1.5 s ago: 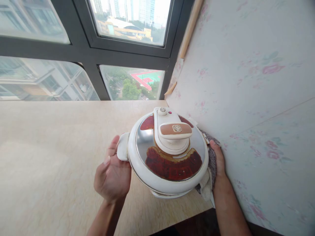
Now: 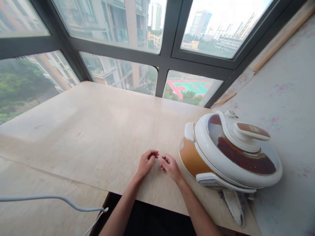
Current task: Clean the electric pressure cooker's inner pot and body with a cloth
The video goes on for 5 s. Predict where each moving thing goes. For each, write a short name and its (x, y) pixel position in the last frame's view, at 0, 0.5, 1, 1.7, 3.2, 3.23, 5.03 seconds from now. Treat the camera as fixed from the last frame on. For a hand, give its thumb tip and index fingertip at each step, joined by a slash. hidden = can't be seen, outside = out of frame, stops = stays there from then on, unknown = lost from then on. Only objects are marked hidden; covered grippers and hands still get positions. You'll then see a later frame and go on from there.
white and gold electric pressure cooker: (229, 154) (229, 154) (229, 154) (229, 154) (218, 150) (218, 151) (66, 127)
left hand: (154, 156)/(158, 154) (154, 156)/(158, 155) (154, 156)/(158, 155) (154, 155)/(157, 154) (189, 125)/(187, 135) (188, 125)/(186, 135) unknown
right hand: (159, 159)/(160, 162) (164, 154)/(164, 156) (161, 155)/(160, 157) (161, 156)/(160, 157) (262, 147)/(258, 141) (261, 148)/(257, 141) (90, 120)/(100, 113)

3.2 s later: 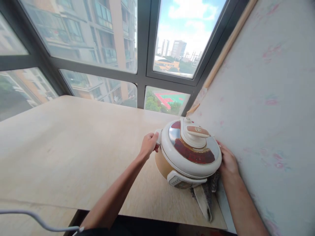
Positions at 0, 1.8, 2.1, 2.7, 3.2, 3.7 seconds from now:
white and gold electric pressure cooker: (188, 153) (34, 144) (32, 144) (30, 144) stops
gray patterned cloth: (207, 197) hidden hidden (202, 175) (172, 171) (92, 141)
right hand: (215, 146)/(214, 142) (61, 134)/(75, 127) (64, 137)/(83, 128) (197, 165)/(203, 159) (174, 152)/(180, 146) (97, 136)/(100, 130)

